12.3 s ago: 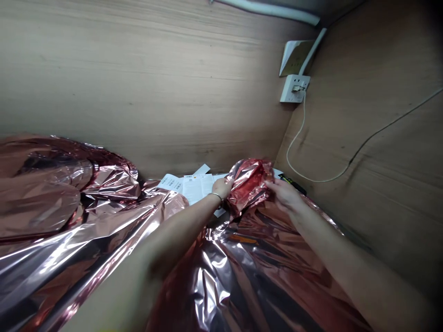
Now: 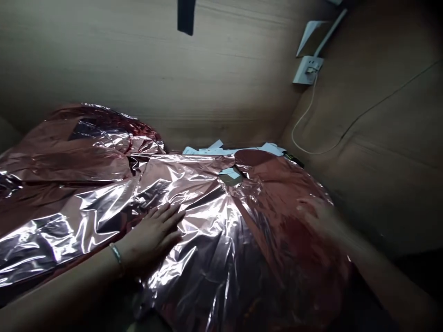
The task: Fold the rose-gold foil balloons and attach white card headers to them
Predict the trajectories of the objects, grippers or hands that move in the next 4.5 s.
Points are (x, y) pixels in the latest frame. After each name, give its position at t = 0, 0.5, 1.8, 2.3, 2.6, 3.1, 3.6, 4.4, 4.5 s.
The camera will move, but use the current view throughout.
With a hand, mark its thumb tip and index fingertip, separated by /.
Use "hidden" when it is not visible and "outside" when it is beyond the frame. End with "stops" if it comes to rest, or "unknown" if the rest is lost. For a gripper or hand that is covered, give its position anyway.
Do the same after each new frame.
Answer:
rose-gold foil balloon: (239, 231) (242, 234) (259, 246) (275, 261) (239, 250) (185, 251) (202, 242) (202, 233) (201, 231)
left hand: (182, 234)/(185, 213) (227, 263)/(229, 233) (216, 226)/(217, 212) (256, 241)/(260, 222) (228, 267)/(243, 256) outside/(198, 301) unknown
right hand: (299, 205)/(295, 201) (309, 202)/(319, 202) unknown

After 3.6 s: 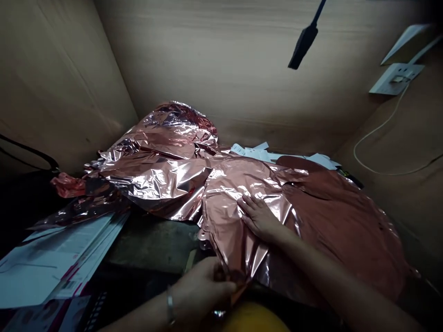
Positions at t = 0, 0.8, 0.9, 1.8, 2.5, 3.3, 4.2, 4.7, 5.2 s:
rose-gold foil balloon: (241, 217) (247, 206) (249, 204) (253, 209) (255, 215) (258, 228) (254, 239) (245, 230) (244, 225)
right hand: (243, 216)/(239, 201) (268, 238)/(251, 230) (274, 240)/(256, 228) (289, 232)/(292, 242) (280, 236)/(281, 222) (294, 271)/(272, 255) (282, 285)/(281, 283) (271, 226)/(273, 233) (275, 227)/(277, 237)

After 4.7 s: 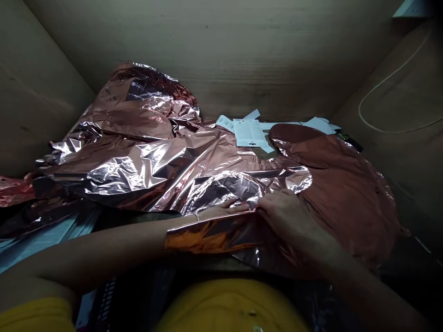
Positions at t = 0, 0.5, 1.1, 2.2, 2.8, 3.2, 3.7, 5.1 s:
rose-gold foil balloon: (232, 214) (231, 209) (241, 208) (241, 205) (242, 205) (243, 207) (238, 200) (238, 196)
right hand: (259, 208)/(261, 215) (264, 208)/(267, 217) (263, 209)/(266, 215) (288, 228)/(270, 219) (291, 217)/(283, 211) (290, 223)/(283, 216) (284, 200)/(286, 207) (252, 205)/(256, 182)

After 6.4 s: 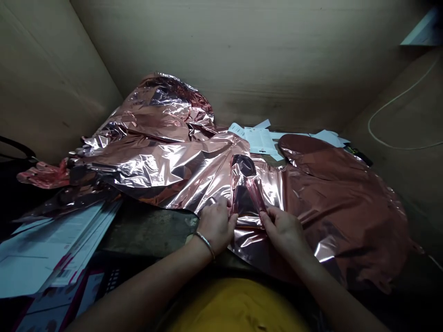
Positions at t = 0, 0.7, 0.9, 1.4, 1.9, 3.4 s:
rose-gold foil balloon: (247, 196) (248, 198) (246, 199) (252, 251) (244, 211) (244, 221)
left hand: (235, 216)/(231, 210) (242, 227)/(250, 201) (235, 236)/(246, 198) (241, 256)/(247, 250) (231, 226)/(229, 216) (235, 239)/(242, 228)
right hand: (262, 212)/(264, 222) (261, 231)/(251, 202) (267, 223)/(252, 200) (261, 251)/(248, 237) (260, 223)/(257, 227) (250, 235)/(246, 210)

